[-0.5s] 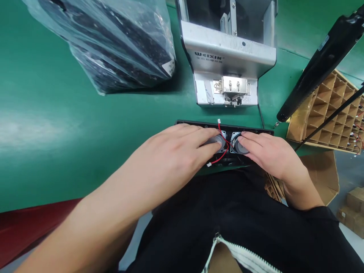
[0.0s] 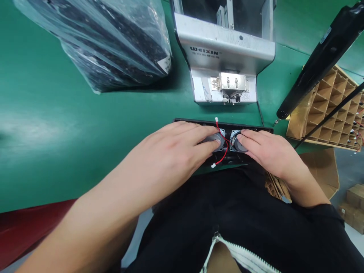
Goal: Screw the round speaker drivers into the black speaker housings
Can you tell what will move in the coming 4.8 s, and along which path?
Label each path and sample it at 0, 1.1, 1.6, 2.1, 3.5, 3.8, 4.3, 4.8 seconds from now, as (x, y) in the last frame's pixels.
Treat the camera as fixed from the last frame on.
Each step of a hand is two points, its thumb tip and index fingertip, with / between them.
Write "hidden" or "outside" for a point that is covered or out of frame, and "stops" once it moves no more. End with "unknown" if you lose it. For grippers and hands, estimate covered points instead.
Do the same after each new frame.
black electric screwdriver: (320, 61) (320, 61) (320, 61) hidden hidden hidden (321, 101) (312, 104)
long black speaker housing: (224, 144) (224, 146) (223, 145) (207, 141) (196, 144) stops
left hand: (212, 151)/(219, 149) (212, 144)/(217, 143) (199, 150)/(205, 140) (226, 143)/(228, 133) (231, 151)/(232, 139) (228, 152)/(231, 143) (227, 153)/(232, 141) (225, 155)/(234, 143)
right hand: (247, 147)/(236, 138) (247, 144)/(236, 140) (268, 152)/(268, 143) unknown

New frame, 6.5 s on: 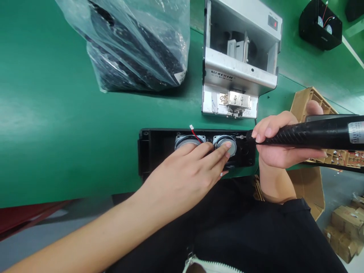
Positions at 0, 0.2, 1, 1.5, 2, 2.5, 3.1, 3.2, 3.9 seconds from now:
right hand: (332, 160)/(301, 116) (330, 163)/(305, 114) (328, 171)/(300, 116) (327, 170)/(302, 113) (316, 170)/(299, 113) (323, 166)/(301, 115) (324, 166)/(300, 116) (318, 167)/(299, 114) unknown

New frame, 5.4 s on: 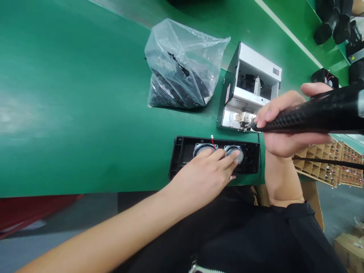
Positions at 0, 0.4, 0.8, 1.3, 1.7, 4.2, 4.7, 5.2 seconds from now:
black electric screwdriver: (316, 114) (321, 114) (315, 172) (304, 166) (300, 165) (317, 113) (307, 124) (287, 139)
left hand: (232, 171)/(235, 161) (231, 169)/(235, 161) (231, 170)/(236, 163) (231, 169)/(234, 161) (231, 170)/(234, 162) (229, 171)/(230, 169) (231, 171)/(231, 167) (227, 171)/(229, 170)
right hand: (333, 140)/(302, 90) (353, 133)/(311, 89) (342, 198)/(324, 149) (314, 186)/(299, 148) (318, 190)/(294, 147) (300, 109)/(305, 63) (336, 155)/(316, 84) (313, 171)/(265, 117)

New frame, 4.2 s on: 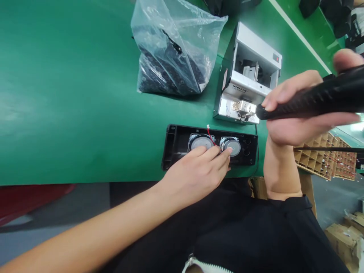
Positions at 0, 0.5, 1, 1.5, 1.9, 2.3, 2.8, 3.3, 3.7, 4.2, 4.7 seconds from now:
black electric screwdriver: (318, 97) (309, 107) (287, 124) (279, 124) (279, 121) (275, 120) (279, 122) (271, 126) (326, 115) (316, 84) (316, 131)
left hand: (225, 162)/(226, 161) (227, 163)/(227, 159) (223, 163)/(225, 162) (224, 163)/(225, 162) (224, 164)/(227, 162) (225, 162)/(225, 162) (223, 162)/(225, 163) (224, 161)/(221, 166) (230, 164)/(224, 163) (216, 163)/(221, 161) (215, 165)/(219, 164)
right hand: (302, 90)/(308, 43) (338, 138)/(320, 62) (312, 156)/(264, 101) (309, 160)/(261, 113) (303, 158)/(266, 94) (277, 149)/(243, 105) (263, 159)/(237, 109) (262, 161)/(242, 113) (349, 135)/(336, 78) (326, 101)/(302, 59) outside/(324, 96)

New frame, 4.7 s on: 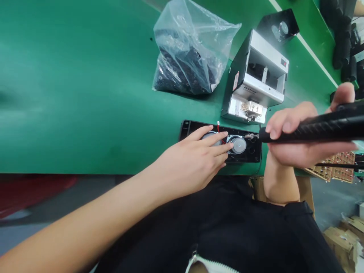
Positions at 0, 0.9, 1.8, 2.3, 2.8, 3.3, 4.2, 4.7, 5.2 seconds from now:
black electric screwdriver: (321, 127) (290, 169) (287, 167) (284, 193) (281, 167) (323, 89) (314, 108) (297, 98) (299, 126)
left hand: (221, 161)/(224, 161) (211, 161)/(216, 165) (214, 160)/(217, 167) (213, 160)/(220, 167) (215, 158)/(221, 162) (203, 157)/(212, 155) (202, 158)/(216, 152) (205, 163)/(215, 152) (219, 144)/(219, 147)
right hand: outside/(330, 97) (286, 199)/(286, 147) (290, 201)/(283, 144) (243, 212)/(242, 159) (274, 198)/(266, 143) (334, 105)/(325, 59) (339, 127)/(320, 85) (298, 133)/(284, 81) (349, 117)/(313, 87)

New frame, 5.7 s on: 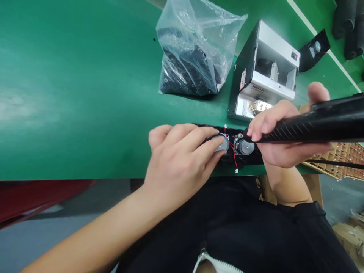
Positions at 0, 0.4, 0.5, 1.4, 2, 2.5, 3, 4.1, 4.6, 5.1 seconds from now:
black electric screwdriver: (313, 126) (303, 108) (301, 105) (275, 108) (340, 117) (355, 99) (338, 88) (289, 157) stops
left hand: (218, 146)/(223, 139) (218, 147)/(222, 145) (218, 148)/(221, 146) (223, 143)/(217, 148) (221, 146)/(220, 148) (218, 149)/(221, 149) (210, 159)/(220, 156) (214, 161)/(221, 159) stops
right hand: (327, 153)/(307, 84) (300, 140)/(273, 84) (272, 141)/(245, 89) (269, 138)/(238, 99) (340, 131)/(335, 75) outside (329, 95)/(298, 52) (293, 185)/(273, 135) (315, 194)/(270, 135) (316, 192)/(270, 135)

